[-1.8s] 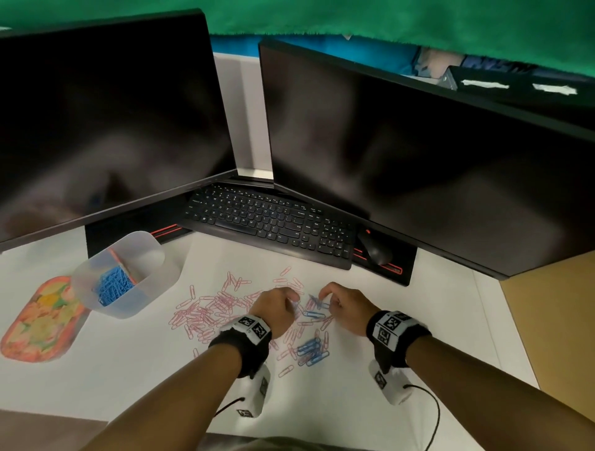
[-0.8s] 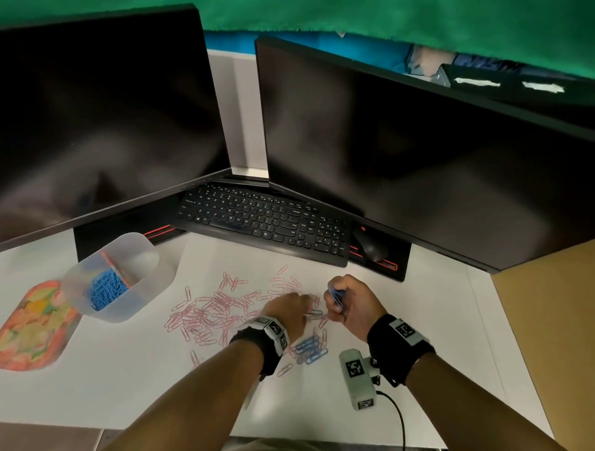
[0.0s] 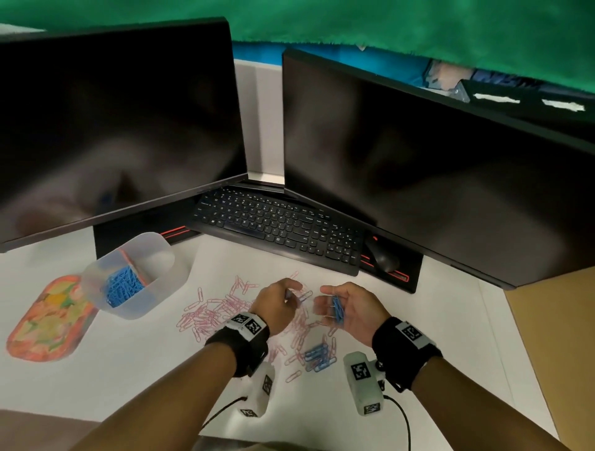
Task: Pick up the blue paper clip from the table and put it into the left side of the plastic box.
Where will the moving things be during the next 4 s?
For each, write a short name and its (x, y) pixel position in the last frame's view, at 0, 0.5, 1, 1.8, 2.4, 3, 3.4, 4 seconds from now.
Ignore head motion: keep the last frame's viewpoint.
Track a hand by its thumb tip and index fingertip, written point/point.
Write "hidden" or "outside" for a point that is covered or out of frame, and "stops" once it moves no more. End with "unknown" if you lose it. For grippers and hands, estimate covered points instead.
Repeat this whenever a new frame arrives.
small bunch of blue paper clips: (304, 297) (146, 287) hidden hidden hidden hidden hidden hidden
small bunch of blue paper clips: (337, 310) (196, 274) hidden hidden hidden hidden hidden hidden
cluster of blue paper clips: (319, 357) (319, 357) (319, 357) (319, 357) (319, 357) (314, 357) (314, 358) (352, 338)
left hand: (287, 297)/(302, 291) (149, 265)/(154, 267) (74, 259)/(88, 265) (283, 330)/(291, 335) (313, 334)/(311, 332) (302, 326)/(310, 326) (301, 322)/(311, 324) (312, 331)/(312, 333)
right hand: (333, 291)/(319, 291) (186, 257)/(177, 263) (103, 251)/(102, 258) (339, 333)/(324, 337) (336, 368)/(331, 361) (334, 370)/(322, 362) (348, 347)/(342, 353) (340, 347)/(349, 349)

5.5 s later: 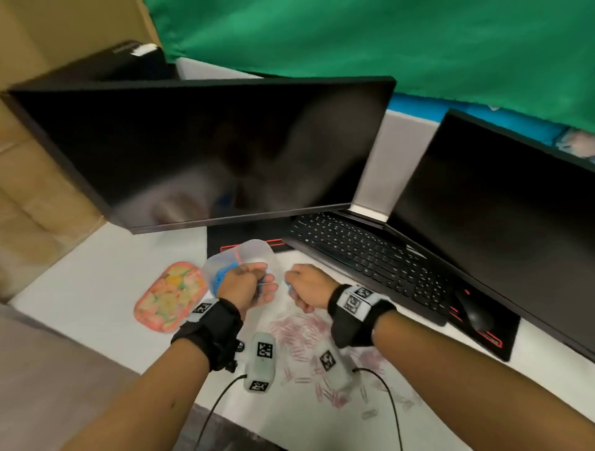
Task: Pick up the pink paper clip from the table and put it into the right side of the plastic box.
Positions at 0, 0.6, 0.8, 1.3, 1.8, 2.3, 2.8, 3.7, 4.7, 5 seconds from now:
pile of pink paper clips: (311, 349) (311, 349) (311, 349) (311, 349) (344, 342) (341, 361) (333, 353) (343, 353) (341, 343) (331, 349)
left hand: (261, 270)/(267, 267) (222, 259)/(226, 256) (253, 288)/(263, 281) (297, 398)/(299, 313) (336, 360)/(330, 297) (332, 376)/(347, 321) (288, 395)/(291, 314) (333, 364)/(345, 319) (323, 321)/(330, 322) (296, 282)/(300, 283)
right hand: (289, 278)/(289, 287) (262, 258)/(258, 269) (342, 298)/(341, 289) (378, 373)/(410, 346) (362, 339)/(385, 313) (343, 361)/(350, 323) (382, 438)/(422, 373) (338, 374)/(348, 315) (364, 340)/(356, 330) (352, 328)/(346, 317)

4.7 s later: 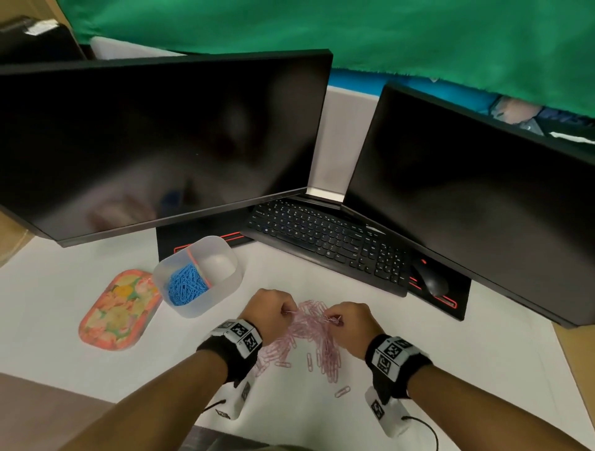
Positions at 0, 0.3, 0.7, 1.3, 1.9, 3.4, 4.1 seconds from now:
left hand: (288, 310)/(296, 310) (256, 276)/(260, 276) (216, 250)/(222, 252) (174, 264)/(185, 264) (250, 390)/(235, 375) (308, 340)/(303, 311) (289, 312)/(298, 313)
right hand: (330, 323)/(322, 314) (317, 314)/(311, 303) (274, 286)/(269, 280) (211, 258)/(205, 251) (341, 363)/(353, 372) (307, 337)/(309, 313) (319, 321)/(319, 317)

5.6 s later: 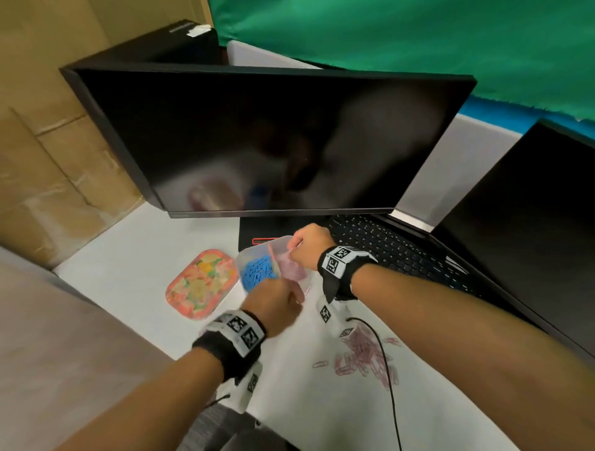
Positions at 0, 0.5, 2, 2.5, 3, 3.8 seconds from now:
left hand: (297, 299)/(303, 300) (315, 326)/(322, 292) (361, 386)/(361, 324) (356, 344)/(355, 340) (349, 332)/(353, 334) (308, 258)/(315, 257)
right hand: (294, 254)/(288, 252) (371, 278)/(360, 268) (362, 385)/(372, 322) (363, 348)/(363, 343) (371, 344)/(383, 357) (354, 309)/(353, 313)

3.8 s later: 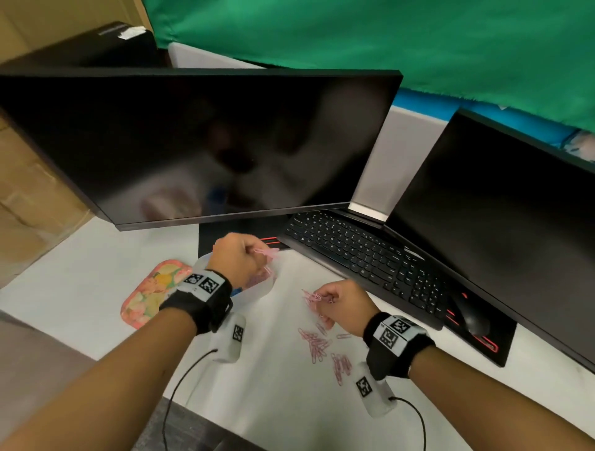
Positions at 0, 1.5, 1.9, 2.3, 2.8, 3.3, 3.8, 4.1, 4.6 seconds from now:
pile of pink paper clips: (324, 350) (317, 346) (332, 354) (334, 357) (332, 350) (333, 342) (329, 346) (323, 355) (323, 355)
left hand: (265, 259)/(272, 257) (292, 326)/(305, 307) (311, 350)/(315, 333) (313, 354)/(320, 337) (316, 352)/(322, 328) (322, 334)/(327, 340) (299, 329)/(311, 325) (283, 324)/(294, 323) (267, 326)/(280, 321)
right hand: (314, 305)/(313, 309) (335, 351)/(315, 318) (362, 373)/(359, 336) (342, 369)/(344, 345) (322, 367)/(335, 324) (334, 339)/(328, 343) (338, 327)/(330, 322) (287, 270)/(285, 267) (255, 260)/(246, 256)

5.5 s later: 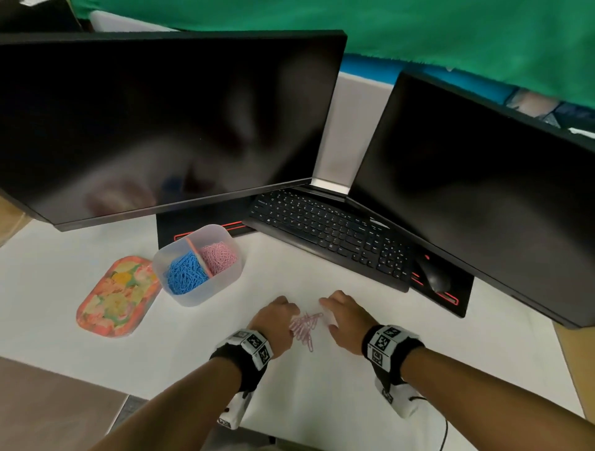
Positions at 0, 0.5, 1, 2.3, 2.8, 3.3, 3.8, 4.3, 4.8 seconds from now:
pile of pink paper clips: (305, 326) (310, 327) (307, 324) (277, 288) (246, 271) (218, 256) stops
pink paper clip: hidden hidden hidden (287, 328) (287, 328) (287, 328) (282, 322) (278, 316) hidden
left hand: (289, 326)/(299, 311) (311, 337)/(300, 319) (302, 323)/(295, 311) (278, 283)/(270, 288) (222, 250)/(209, 239) (272, 276)/(276, 275) (289, 320)/(286, 313) (272, 314)/(271, 309) (232, 252)/(236, 259)
right hand: (331, 323)/(321, 300) (318, 329)/(310, 312) (307, 327)/(304, 321) (310, 314)/(305, 314) (305, 318)/(304, 314) (311, 323)/(300, 321) (305, 300)/(309, 306) (303, 304)/(298, 301) (302, 305)/(295, 307)

